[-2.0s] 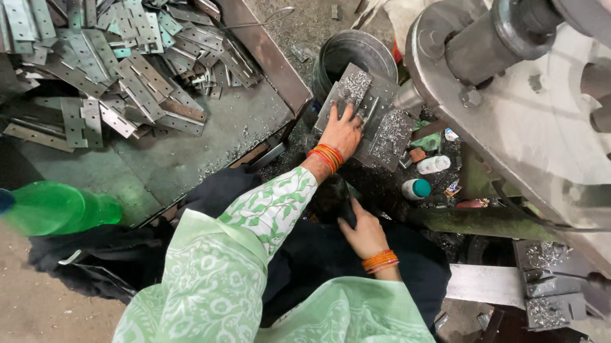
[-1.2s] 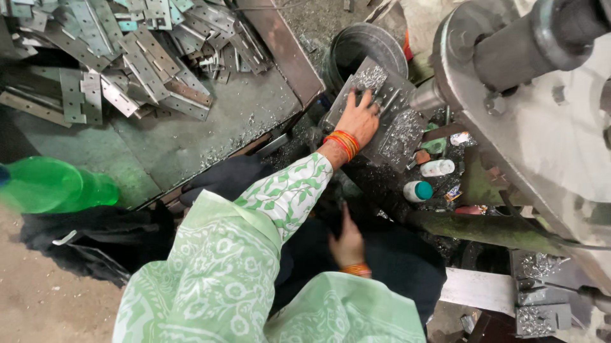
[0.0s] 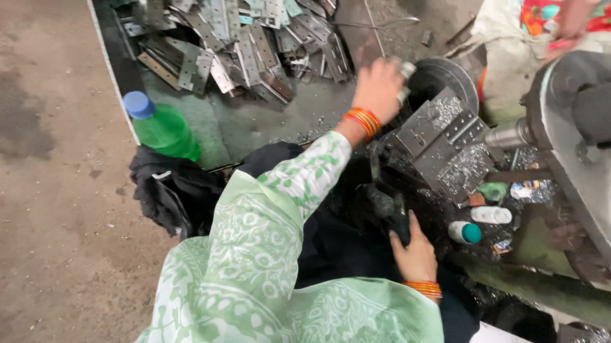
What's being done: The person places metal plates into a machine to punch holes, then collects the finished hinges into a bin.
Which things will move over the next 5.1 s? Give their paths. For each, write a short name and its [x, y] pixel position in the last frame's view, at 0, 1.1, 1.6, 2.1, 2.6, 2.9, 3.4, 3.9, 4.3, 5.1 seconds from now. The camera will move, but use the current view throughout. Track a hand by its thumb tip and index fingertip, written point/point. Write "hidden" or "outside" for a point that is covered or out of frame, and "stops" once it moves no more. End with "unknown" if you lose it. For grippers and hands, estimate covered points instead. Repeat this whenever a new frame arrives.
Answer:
dark machine lever handle: [391, 215] [388, 211] [394, 210] [401, 218] [401, 219] [384, 224] [396, 219] [396, 216] [376, 228] [383, 224]
steel hinge: [456, 136] [456, 136] [456, 136] [456, 136] [465, 128] [466, 123] [473, 116] [473, 115] [476, 118] hidden
steel hinge: [249, 57] [243, 54] [370, 82] [453, 162] [448, 152] [451, 147] [456, 140] [457, 138] [459, 140] [465, 131]
left hand: [394, 93]/[398, 75] [243, 66]/[221, 56] [351, 76]/[358, 51] [424, 162]/[435, 152] [423, 169]/[421, 162] [428, 166]/[426, 158] [429, 161]/[429, 154] [429, 158]/[428, 150] [430, 157]/[431, 150] [433, 152]/[435, 143]
right hand: [390, 234]/[411, 211] [390, 232]/[404, 211] [386, 230]/[403, 210] [390, 234]/[407, 212] [387, 233]/[408, 213] [368, 243]/[395, 222] [382, 238]/[405, 218] [381, 237]/[405, 216] [362, 242]/[389, 221] [370, 239]/[397, 216]

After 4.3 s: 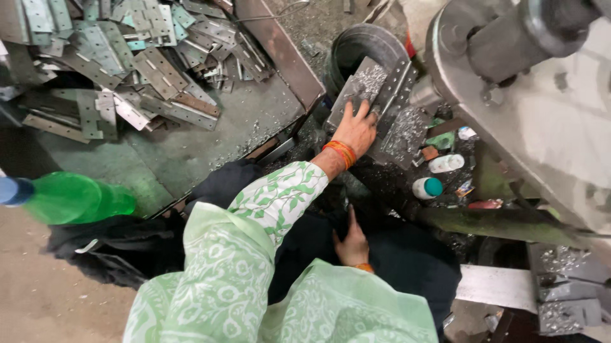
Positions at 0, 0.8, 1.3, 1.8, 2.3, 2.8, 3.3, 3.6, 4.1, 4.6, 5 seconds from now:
dark machine lever handle: [341, 214] [346, 209] [346, 206] [342, 210] [348, 199] [338, 211] [349, 208] [352, 208] [362, 198] stops
steel hinge: [383, 110] [387, 100] [389, 95] [390, 94] [386, 96] [391, 95] [369, 135] [366, 144] [368, 141] [361, 142] [369, 131]
left hand: [369, 130]/[368, 122] [371, 125]/[370, 115] [376, 117]/[376, 104] [374, 120]/[374, 108] [370, 122]/[369, 112] [377, 119]/[378, 106] [355, 162]/[351, 152] [346, 166]/[348, 155] [352, 146]/[360, 134] [350, 129]/[355, 111] [355, 151]/[354, 143]
right hand: [333, 231]/[352, 203] [339, 227]/[357, 196] [338, 226]/[356, 196] [338, 228]/[354, 198] [344, 223]/[360, 194] [333, 233]/[351, 202] [342, 228]/[357, 200] [341, 228]/[357, 199] [372, 195]/[397, 170] [372, 169]/[381, 151] [358, 209]/[370, 183]

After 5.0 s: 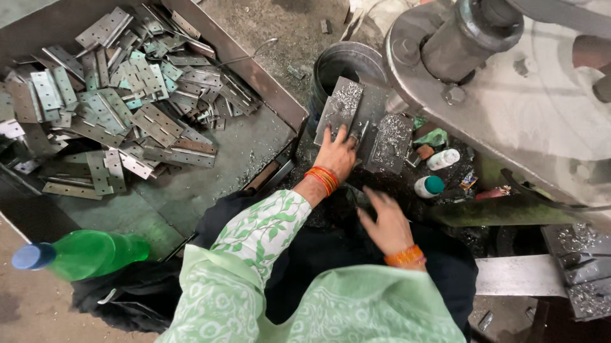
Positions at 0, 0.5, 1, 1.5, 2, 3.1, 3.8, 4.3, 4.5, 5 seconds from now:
dark machine lever handle: [361, 202] [346, 227] [346, 229] [347, 226] [352, 216] [348, 217] [351, 215] [345, 225] [346, 211] [344, 208]
steel hinge: [360, 139] [361, 133] [360, 125] [358, 125] [361, 127] [362, 119] [368, 111] stops
left hand: [350, 160]/[348, 153] [351, 155]/[348, 147] [350, 143]/[350, 135] [348, 147]/[348, 137] [351, 146]/[351, 139] [354, 137]/[353, 131] [359, 138]/[358, 127] [354, 132]/[355, 118] [308, 114]/[306, 95] [190, 121]/[164, 118]
right hand: [360, 213]/[368, 187] [342, 250]/[354, 218] [342, 250]/[354, 217] [344, 249]/[355, 216] [350, 238]/[361, 207] [348, 240]/[358, 208] [351, 236]/[361, 206] [343, 246]/[355, 212] [349, 233]/[358, 205] [354, 227]/[361, 201]

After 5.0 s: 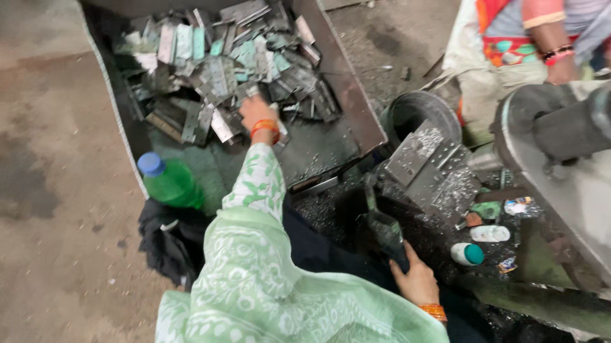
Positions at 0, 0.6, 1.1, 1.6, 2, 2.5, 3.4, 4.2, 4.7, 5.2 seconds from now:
dark machine lever handle: [390, 240] [394, 243] [395, 253] [397, 251] [397, 249] [396, 249] [375, 259] [377, 254] [386, 251] [380, 253]
steel hinge: [447, 156] [447, 156] [447, 156] [447, 156] [447, 156] [450, 153] [454, 151] [455, 142] hidden hidden
brownish steel hinge: [251, 98] [253, 104] [331, 94] [446, 197] [441, 192] [436, 179] [439, 174] [444, 167] [455, 161] [448, 163]
left hand: [277, 107]/[256, 96] [256, 109]/[237, 97] [320, 108]/[316, 79] [418, 214]/[433, 212] [410, 215]/[432, 204] [408, 194]/[409, 188] [414, 191]/[414, 182] [415, 185]/[416, 177] [425, 176]/[426, 167] [418, 182]/[419, 171]
right hand: [392, 262]/[406, 240] [390, 266]/[406, 243] [384, 268]/[402, 245] [386, 266]/[403, 244] [385, 266]/[403, 243] [384, 266]/[406, 242] [363, 271]/[389, 250] [365, 276]/[389, 250] [373, 269]/[396, 244] [370, 272]/[392, 248]

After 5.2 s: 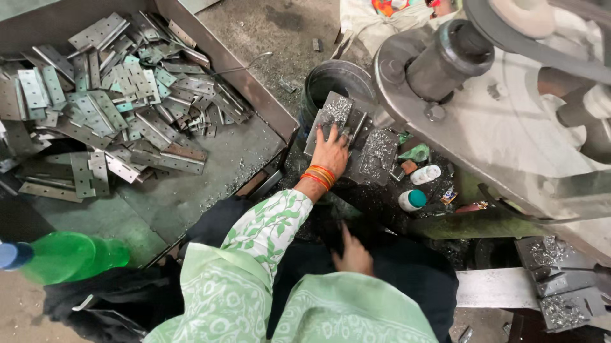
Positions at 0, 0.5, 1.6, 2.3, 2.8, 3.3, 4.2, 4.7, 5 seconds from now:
dark machine lever handle: [335, 231] [340, 218] [341, 220] [351, 207] [351, 207] [351, 207] [332, 235] stops
brownish steel hinge: [356, 130] [357, 124] [349, 156] [350, 155] [352, 158] [351, 143] [354, 132] [355, 129] [357, 123]
left hand: [345, 154]/[344, 143] [349, 152]/[346, 146] [338, 183]/[333, 175] [338, 156]/[340, 147] [332, 153]/[336, 134] [344, 164]/[343, 156] [345, 152]/[344, 145] [347, 147]/[345, 143] [347, 153]/[345, 145]
right hand: [333, 251]/[345, 222] [340, 239]/[349, 212] [337, 239]/[348, 213] [363, 199]/[379, 178] [363, 185]/[361, 166] [354, 215]/[360, 192] [330, 253]/[344, 221] [335, 250]/[346, 219] [329, 251]/[343, 220]

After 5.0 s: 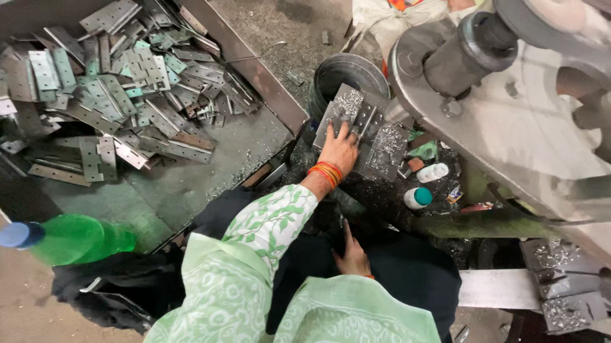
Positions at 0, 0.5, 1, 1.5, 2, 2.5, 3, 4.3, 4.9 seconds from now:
dark machine lever handle: [338, 231] [337, 232] [344, 210] [344, 209] [341, 213] [345, 218] [347, 219] [344, 226] [337, 231]
brownish steel hinge: [367, 123] [372, 113] [367, 120] [367, 120] [367, 120] [367, 120] [367, 120] [374, 108] [370, 105]
rust-tinted steel hinge: [189, 146] [189, 146] [189, 146] [206, 140] [228, 148] [337, 173] [367, 159] [361, 143] [357, 137]
left hand: [355, 154]/[354, 146] [358, 147]/[357, 139] [272, 112]/[271, 101] [220, 135]/[222, 135] [230, 147]/[244, 134] [327, 149]/[338, 118] [352, 170]/[350, 151] [353, 158]/[351, 150] [351, 159]/[348, 152]
right hand: [335, 252]/[349, 221] [333, 251]/[347, 223] [349, 230]/[357, 206] [352, 228]/[358, 206] [346, 233]/[353, 210] [343, 238]/[351, 213] [344, 238]/[352, 212] [341, 247]/[356, 216] [332, 251]/[348, 220]

